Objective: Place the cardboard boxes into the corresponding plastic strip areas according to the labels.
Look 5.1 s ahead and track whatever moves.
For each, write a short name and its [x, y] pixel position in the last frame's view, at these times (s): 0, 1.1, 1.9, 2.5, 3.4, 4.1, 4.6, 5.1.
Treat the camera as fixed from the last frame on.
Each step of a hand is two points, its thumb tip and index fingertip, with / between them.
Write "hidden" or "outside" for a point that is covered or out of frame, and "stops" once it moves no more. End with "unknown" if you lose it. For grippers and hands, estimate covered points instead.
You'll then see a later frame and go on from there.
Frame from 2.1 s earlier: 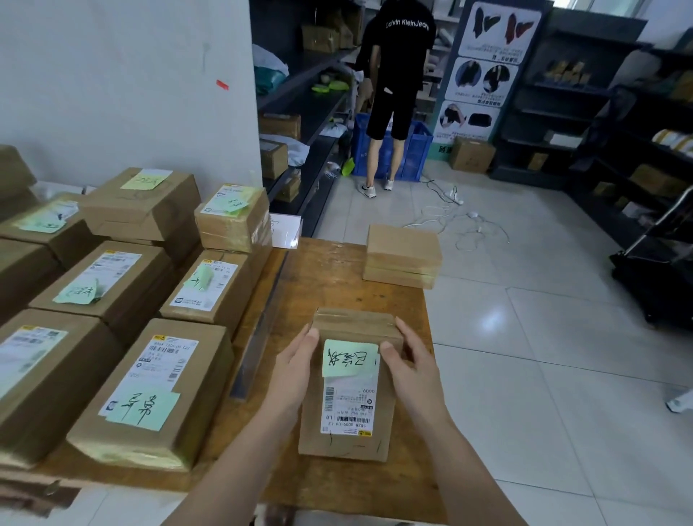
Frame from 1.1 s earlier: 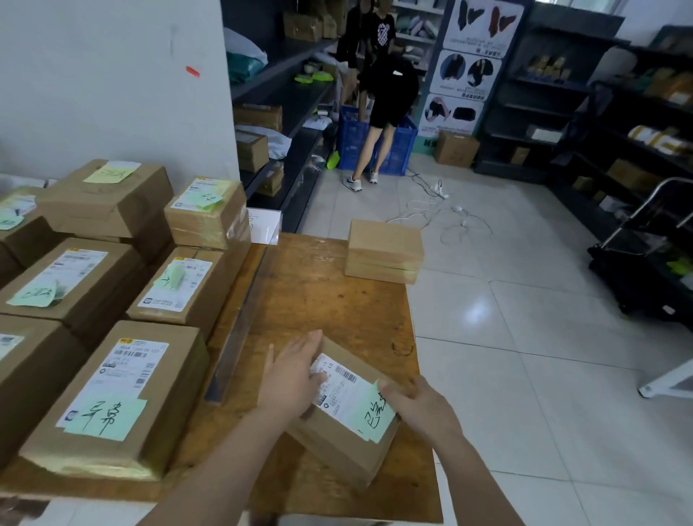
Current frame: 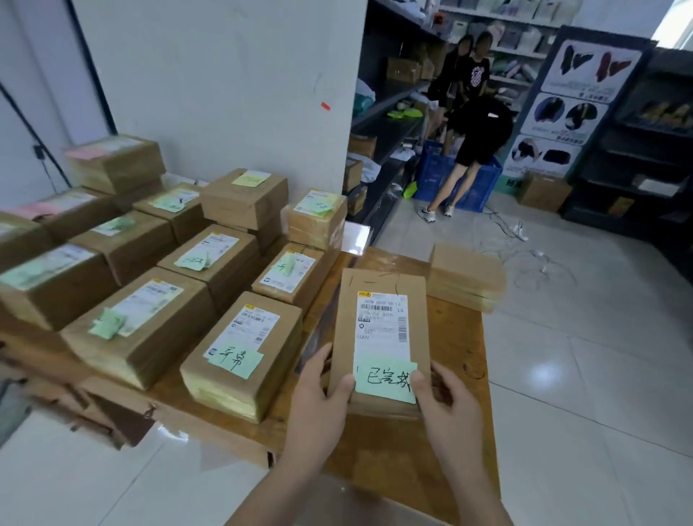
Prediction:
cardboard box with green 已完成 note: [382, 339] [193, 263] [222, 241] [202, 230] [214, 235] stops
left hand: [350, 373]/[331, 341] [100, 258]/[101, 244] [161, 218]/[165, 212] [210, 204]/[216, 176] [395, 310]/[405, 280] [446, 283]/[449, 265] [450, 279]/[456, 260] [454, 276]/[455, 261]
right hand: [414, 375]/[421, 364] [163, 259]/[191, 262] [199, 226]/[220, 225] [236, 233]/[258, 224] [434, 337]/[458, 320] [486, 309]/[503, 299] [490, 301]/[518, 290] [490, 299]/[504, 292]

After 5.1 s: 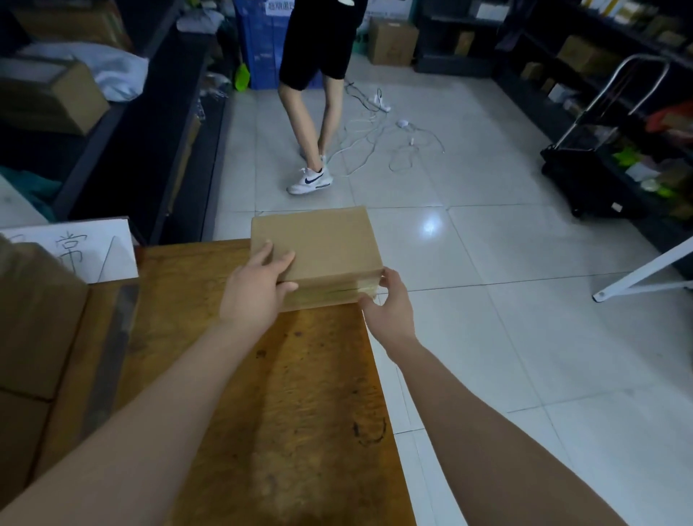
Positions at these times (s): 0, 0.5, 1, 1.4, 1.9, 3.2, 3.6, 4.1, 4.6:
cardboard box with green 待处理 note: [317, 256] [302, 349] [293, 370] [276, 489] hidden hidden hidden hidden hidden
left hand: [295, 279]/[291, 246] [234, 320]/[246, 363] [245, 378]/[246, 370] outside/[203, 508] unknown
right hand: [361, 294]/[378, 267] [327, 277]/[322, 242] [317, 368]/[334, 350] outside/[324, 472] unknown

